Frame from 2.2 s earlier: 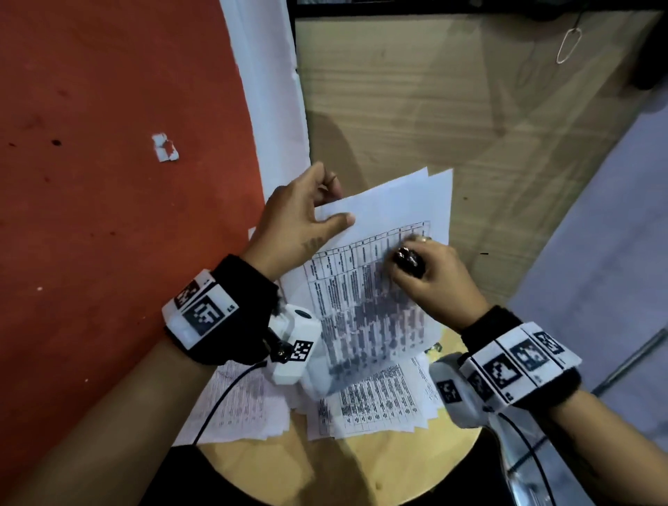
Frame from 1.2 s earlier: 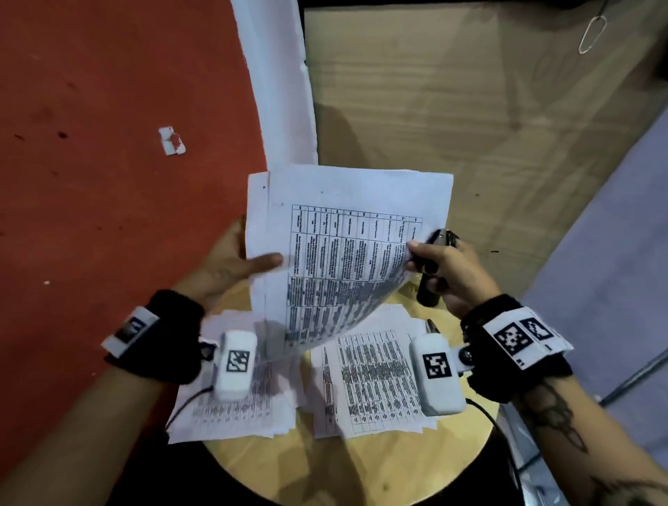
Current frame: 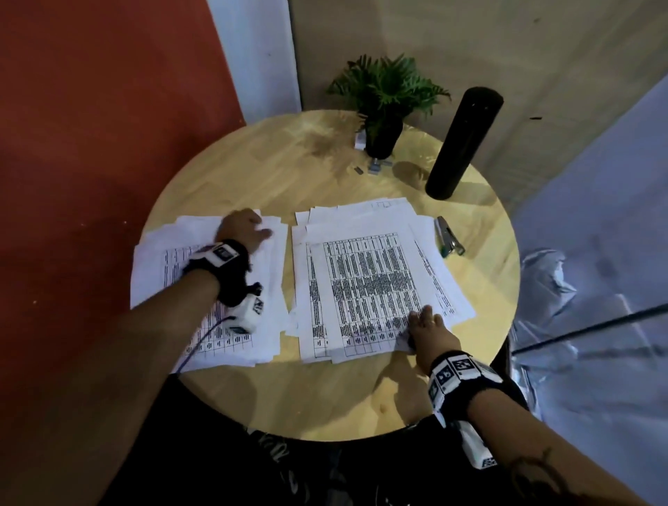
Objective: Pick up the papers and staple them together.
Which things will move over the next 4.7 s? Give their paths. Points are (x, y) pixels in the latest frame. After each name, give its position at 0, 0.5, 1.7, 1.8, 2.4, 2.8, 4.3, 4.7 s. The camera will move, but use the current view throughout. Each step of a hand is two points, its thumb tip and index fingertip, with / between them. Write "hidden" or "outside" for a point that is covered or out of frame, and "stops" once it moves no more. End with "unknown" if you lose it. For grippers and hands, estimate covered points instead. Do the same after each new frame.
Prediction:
small black stapler: (411, 334) (412, 333) (557, 201) (574, 198) (622, 181) (617, 191) (457, 87) (432, 103)
set of printed sheets: (371, 284) (374, 285) (406, 247) (410, 247) (428, 205) (422, 216) (406, 281) (391, 286)
left hand: (274, 233)/(260, 226) (342, 258)/(324, 267) (310, 200)/(271, 192) (310, 169)/(228, 108) (336, 110)/outside (384, 125)/(371, 118) unknown
right hand: (422, 344)/(411, 307) (422, 344)/(412, 305) (524, 180)/(551, 192) (536, 177)/(560, 191) (585, 152)/(614, 168) (600, 152)/(610, 168) (367, 170)/outside (370, 151)/outside

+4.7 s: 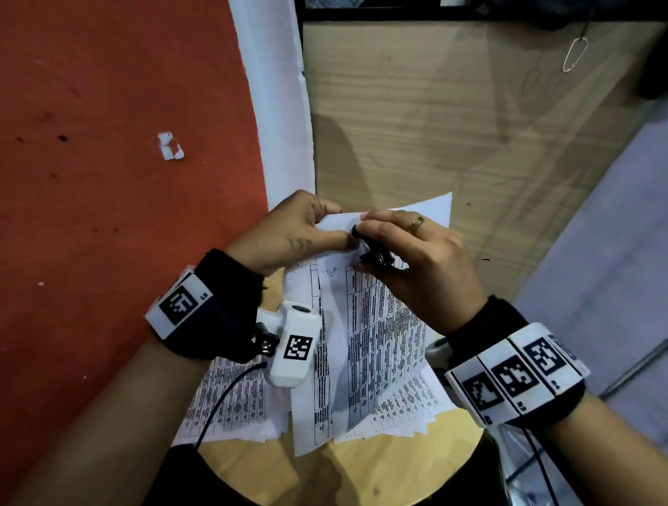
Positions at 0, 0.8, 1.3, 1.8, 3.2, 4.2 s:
small black stapler: (374, 247) (372, 248) (376, 243) (394, 227) (390, 242) (378, 243)
set of printed sheets: (371, 323) (361, 332) (356, 336) (358, 324) (354, 295) (342, 328)
left hand: (361, 244)/(358, 243) (360, 255)/(361, 240) (362, 252)/(365, 238) (368, 229)/(366, 231) (364, 239)/(351, 235) (369, 246)/(367, 240)
right hand: (358, 258)/(360, 227) (355, 253)/(361, 233) (350, 250)/(361, 227) (359, 241)/(373, 209) (363, 274)/(372, 234) (358, 244)/(361, 219)

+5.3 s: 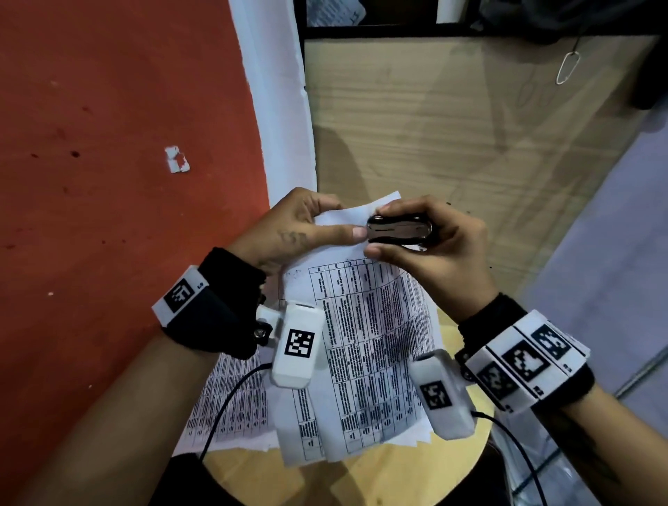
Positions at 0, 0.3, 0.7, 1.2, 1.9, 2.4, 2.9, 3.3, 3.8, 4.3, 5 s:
small black stapler: (400, 230) (419, 231) (424, 252) (416, 281) (410, 273) (404, 388) (395, 415) (396, 415) (394, 413) (409, 381) (452, 298)
set of printed sheets: (360, 329) (351, 307) (338, 296) (339, 297) (330, 284) (228, 361) (241, 383) (232, 391) stops
set of printed sheets: (381, 395) (381, 395) (381, 395) (381, 395) (381, 395) (381, 395) (381, 395) (381, 395) (382, 389) (374, 360) (379, 323)
left hand: (368, 239)/(364, 236) (355, 222)/(338, 231) (339, 227)/(337, 227) (328, 234)/(323, 233) (285, 275)/(273, 252) (199, 337)/(191, 333) (249, 334)/(238, 321) (334, 355)/(315, 346) (335, 352)/(322, 364) (339, 341)/(335, 335) (338, 289)/(335, 269)
right hand: (365, 246)/(385, 211) (383, 231)/(401, 218) (390, 270)/(408, 246) (425, 295)/(400, 269) (403, 270)/(405, 262) (401, 371)/(394, 380) (390, 400)/(390, 410) (393, 399)/(391, 409) (393, 398)/(392, 409) (408, 367)/(405, 373) (464, 290)/(442, 283)

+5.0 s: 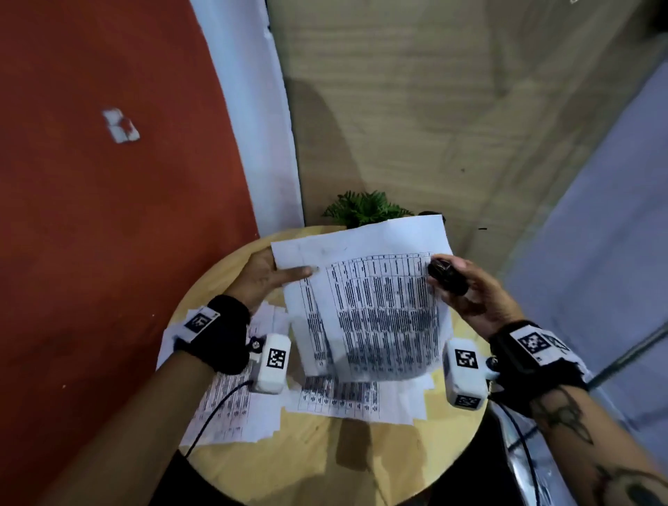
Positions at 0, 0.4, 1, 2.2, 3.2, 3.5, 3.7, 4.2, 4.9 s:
small black stapler: (448, 275) (461, 260) (479, 230) (459, 179) (358, 239) (355, 239) (353, 245) (369, 239) (370, 230)
set of printed sheets: (367, 303) (374, 283) (361, 289) (355, 298) (350, 331) (347, 325) (343, 325) (347, 333) (347, 287)
left hand: (316, 273)/(312, 247) (333, 237)/(318, 211) (329, 231)/(330, 227) (349, 234)/(332, 234) (351, 237)/(331, 238) (347, 245)/(347, 229) (349, 243)/(354, 228) (346, 236)/(345, 228) (356, 217)/(318, 235)
right hand: (463, 267)/(436, 257) (488, 256)/(447, 234) (479, 210)/(488, 207) (492, 147)/(459, 156) (365, 252)/(338, 226) (361, 249)/(341, 228) (357, 251)/(346, 237) (349, 244)/(342, 220) (355, 232)/(358, 215)

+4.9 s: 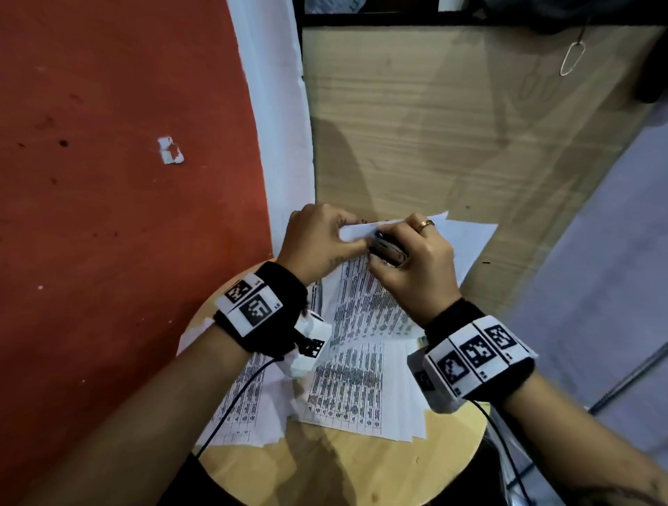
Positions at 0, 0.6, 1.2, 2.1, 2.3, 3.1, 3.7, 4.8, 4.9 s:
small black stapler: (387, 248) (396, 260) (388, 263) (385, 252) (380, 256) (378, 254) (391, 238) (404, 238) (408, 240)
set of printed sheets: (367, 292) (344, 294) (361, 319) (355, 327) (355, 328) (351, 328) (347, 309) (363, 292) (369, 291)
left hand: (377, 236)/(345, 250) (345, 239)/(339, 237) (349, 255)/(355, 227) (368, 251)/(341, 251) (368, 247)/(346, 249) (367, 254)/(357, 250) (366, 236)/(364, 233) (380, 230)/(352, 240) (381, 231)/(355, 242)
right hand: (376, 249)/(378, 236) (384, 275)/(384, 249) (372, 287)/(369, 250) (379, 267)/(370, 230) (378, 263)/(361, 233) (374, 255)/(366, 244) (365, 249)/(366, 223) (377, 243)/(387, 225) (381, 240)/(391, 223)

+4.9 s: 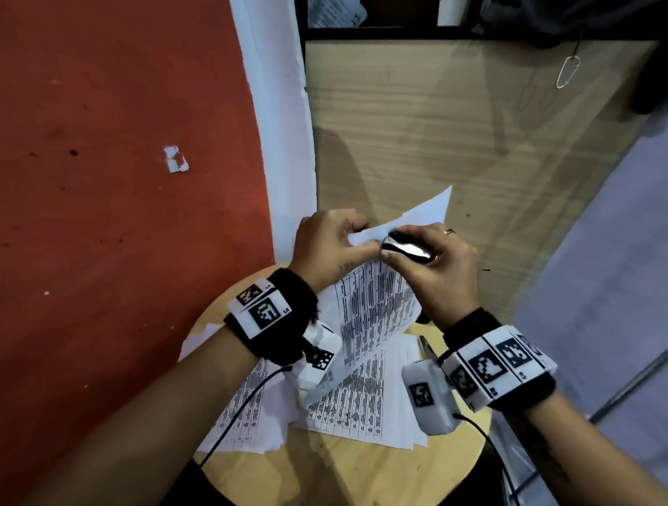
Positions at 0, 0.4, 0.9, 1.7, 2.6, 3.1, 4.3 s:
small black stapler: (408, 247) (415, 279) (419, 275) (422, 275) (391, 415) (391, 418) (419, 346)
set of printed sheets: (371, 297) (356, 299) (355, 311) (313, 276) (233, 383) (235, 390) (235, 390)
set of printed sheets: (360, 399) (360, 399) (360, 399) (360, 399) (360, 399) (360, 399) (383, 297)
left hand: (382, 239)/(356, 249) (352, 237)/(341, 241) (351, 250)/(338, 248) (265, 264)/(258, 243) (197, 351)/(191, 340) (335, 367)/(314, 369) (332, 373)/(331, 368)
right hand: (382, 247)/(391, 231) (384, 292)/(399, 266) (412, 295)/(404, 262) (411, 279)/(419, 261) (381, 417)/(392, 416) (381, 406)/(390, 413) (420, 348)/(414, 337)

